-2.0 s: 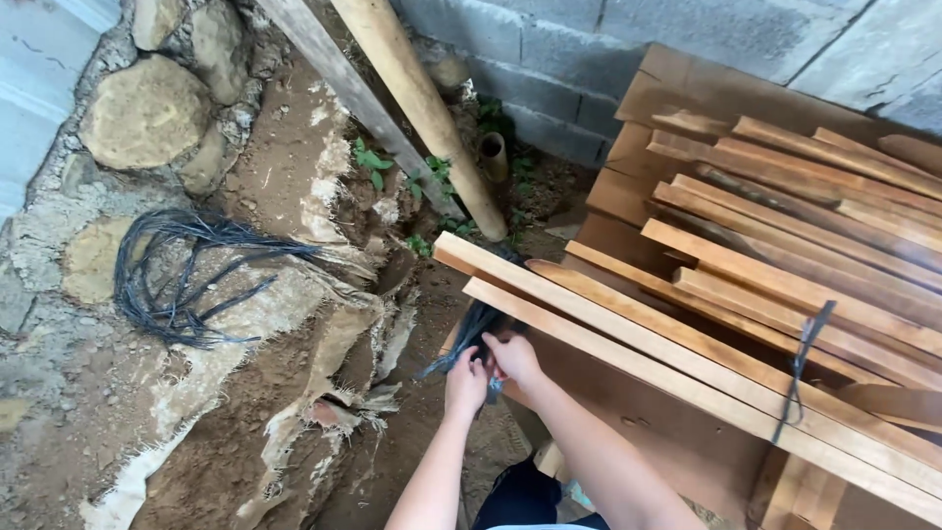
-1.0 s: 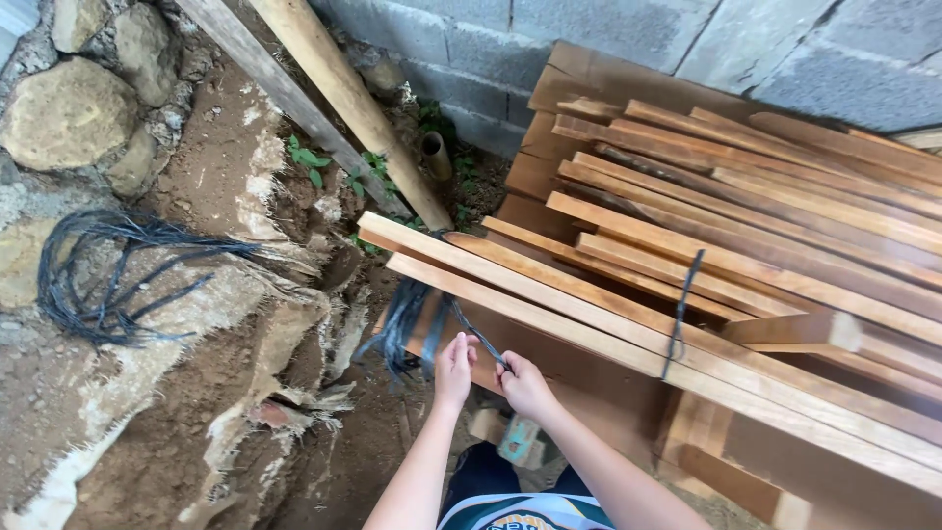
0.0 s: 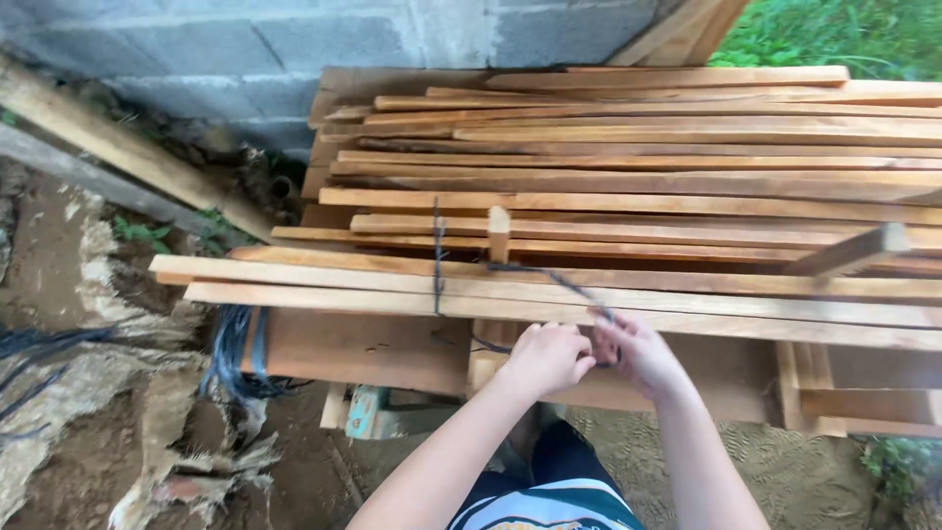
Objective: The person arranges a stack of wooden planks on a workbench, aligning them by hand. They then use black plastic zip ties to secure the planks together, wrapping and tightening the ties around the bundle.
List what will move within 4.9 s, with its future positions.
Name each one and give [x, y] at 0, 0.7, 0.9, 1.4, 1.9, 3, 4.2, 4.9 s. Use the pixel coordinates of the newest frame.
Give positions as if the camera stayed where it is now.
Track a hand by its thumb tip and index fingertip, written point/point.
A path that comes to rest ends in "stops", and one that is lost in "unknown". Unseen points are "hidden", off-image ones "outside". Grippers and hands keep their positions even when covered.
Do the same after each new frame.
black plastic tie strip: [567, 284] [750, 290] [765, 283] [784, 292] [786, 291] [792, 285] [658, 369] [687, 369]
bundle of wooden planks: [589, 299] [568, 320] [569, 321] [592, 320] [593, 324] [602, 312] [617, 303] [608, 312]
left hand: [588, 360]/[581, 359] [673, 340]/[671, 270] [675, 336]/[676, 271] [743, 279]/[724, 287] [766, 282]/[699, 296] [682, 344]/[698, 272] [714, 280]/[698, 279] [694, 275]/[662, 292]
right hand: [597, 319]/[590, 315] [753, 314]/[735, 340] [763, 301]/[731, 307] [761, 309]/[724, 324] [759, 308]/[721, 329] [762, 299]/[727, 322] [693, 418]/[700, 421] [709, 344]/[696, 342]

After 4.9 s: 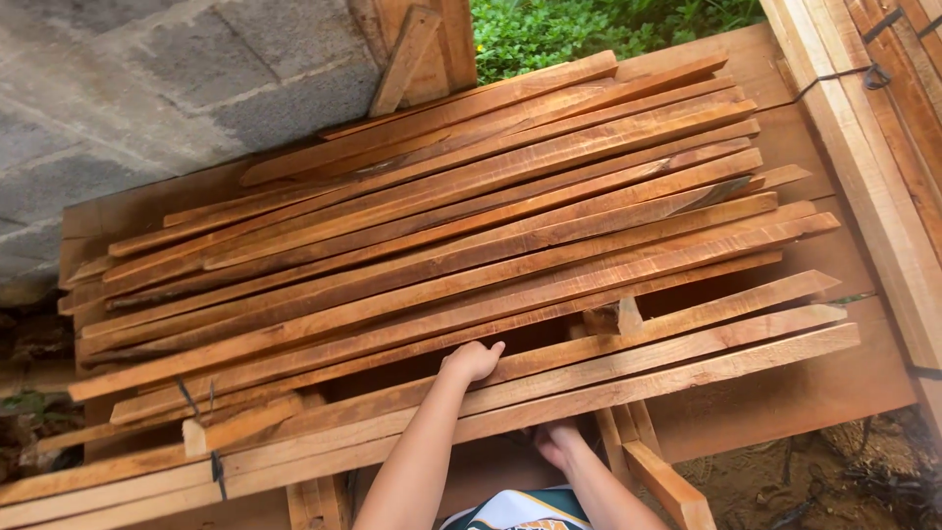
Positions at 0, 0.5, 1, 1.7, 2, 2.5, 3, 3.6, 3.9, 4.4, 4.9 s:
black plastic tie strip: [527, 434] [532, 435] [537, 436] [534, 446] [533, 474] [496, 341] [504, 332] [503, 329] [501, 334] [477, 327] [493, 333]
left hand: [499, 345]/[482, 363] [507, 356]/[488, 365] [483, 354]/[479, 357] [481, 341]/[477, 340] [501, 363]/[509, 366] [508, 355]/[510, 374] [495, 364]/[490, 361] [466, 304]/[467, 298] [467, 302]/[467, 295] [517, 358]/[525, 353] [511, 340]/[516, 349]
right hand: [543, 399]/[534, 397] [545, 401]/[534, 400] [542, 420]/[529, 429] [530, 454]/[526, 457] [545, 467]/[517, 462] [534, 317]/[526, 302] [515, 366]/[506, 353] [513, 357]/[501, 347] [512, 361]/[501, 348] [506, 369]/[511, 381] [506, 357]/[502, 385]

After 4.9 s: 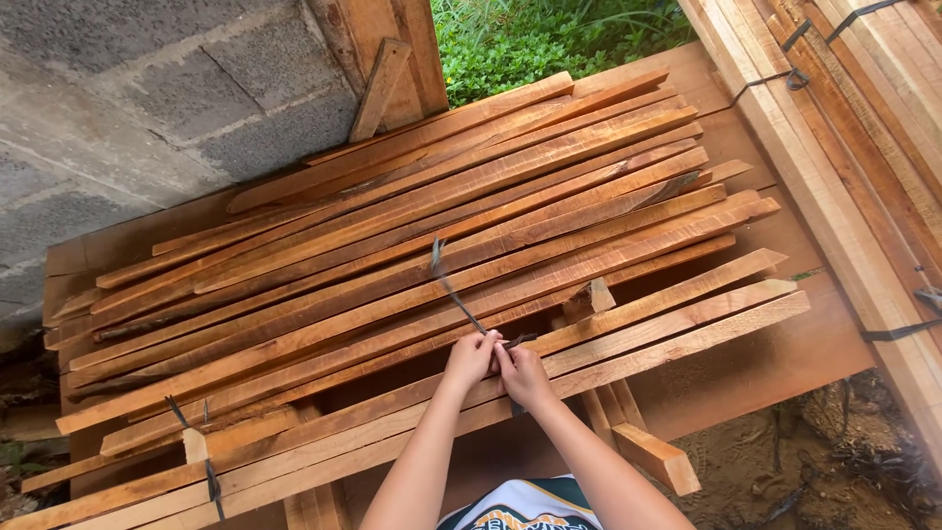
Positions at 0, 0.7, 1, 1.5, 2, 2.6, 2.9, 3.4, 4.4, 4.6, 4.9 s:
black plastic tie strip: [480, 328] [469, 342] [466, 339] [474, 320] [476, 317] [487, 338] [488, 325] [481, 307] [494, 331] [498, 328] [494, 323]
left hand: [498, 335]/[503, 344] [494, 355]/[496, 351] [487, 346]/[496, 351] [484, 322]/[489, 346] [476, 310]/[489, 324] [495, 342]/[488, 364] [492, 332]/[502, 353] [480, 314]/[491, 326] [496, 344]/[500, 360] [495, 342]/[501, 358] [494, 337]/[497, 355]
right hand: [494, 347]/[492, 374] [510, 369]/[496, 345] [508, 371]/[504, 369] [492, 358]/[486, 335] [497, 358]/[492, 357] [501, 385]/[495, 373] stops

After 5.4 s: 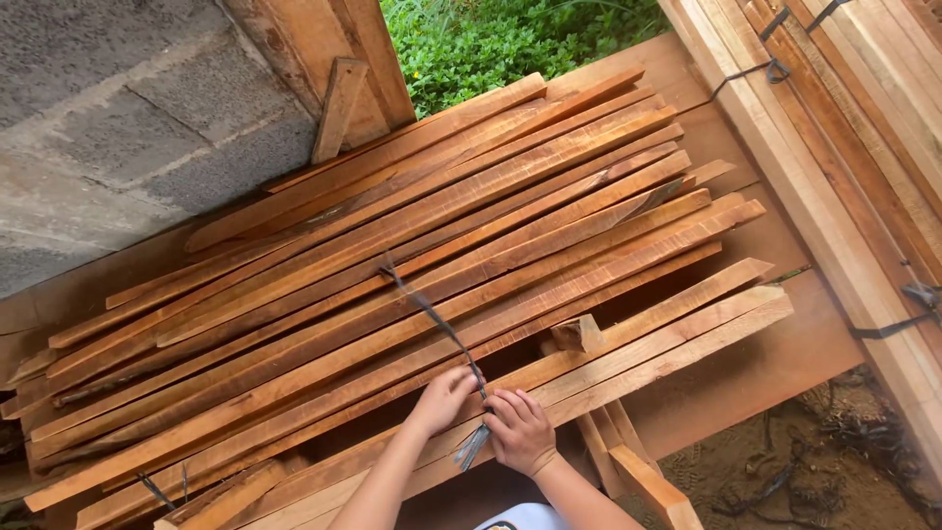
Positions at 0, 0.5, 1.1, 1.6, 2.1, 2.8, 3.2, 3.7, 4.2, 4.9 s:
black plastic tie strip: [474, 368] [484, 357] [473, 350] [468, 353] [467, 352] [463, 349] [465, 366] [460, 364] [483, 362] [486, 362]
left hand: [472, 380]/[480, 377] [481, 367]/[490, 378] [473, 359]/[482, 365] [469, 356]/[480, 362] [467, 352]/[479, 358] [465, 356]/[478, 362] [457, 353]/[464, 356] [456, 363]/[464, 363] [470, 386]/[484, 378] [479, 387]/[480, 380]
right hand: [490, 425]/[484, 413] [493, 425]/[487, 413] [492, 409]/[483, 406] [494, 425]/[488, 416] [489, 406]/[486, 399] [494, 427]/[485, 418] [490, 392]/[484, 399] [473, 383]/[474, 386] [480, 381]/[481, 397] [484, 394]/[477, 383]

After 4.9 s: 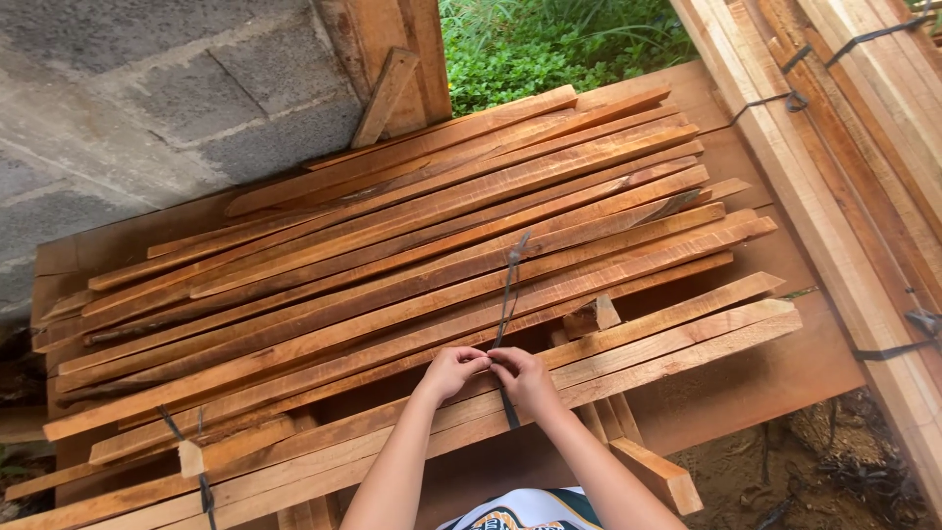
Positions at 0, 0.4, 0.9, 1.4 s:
right hand: [493, 368]/[488, 358] [500, 367]/[496, 368] [499, 372]/[495, 375] [491, 377]/[501, 379]

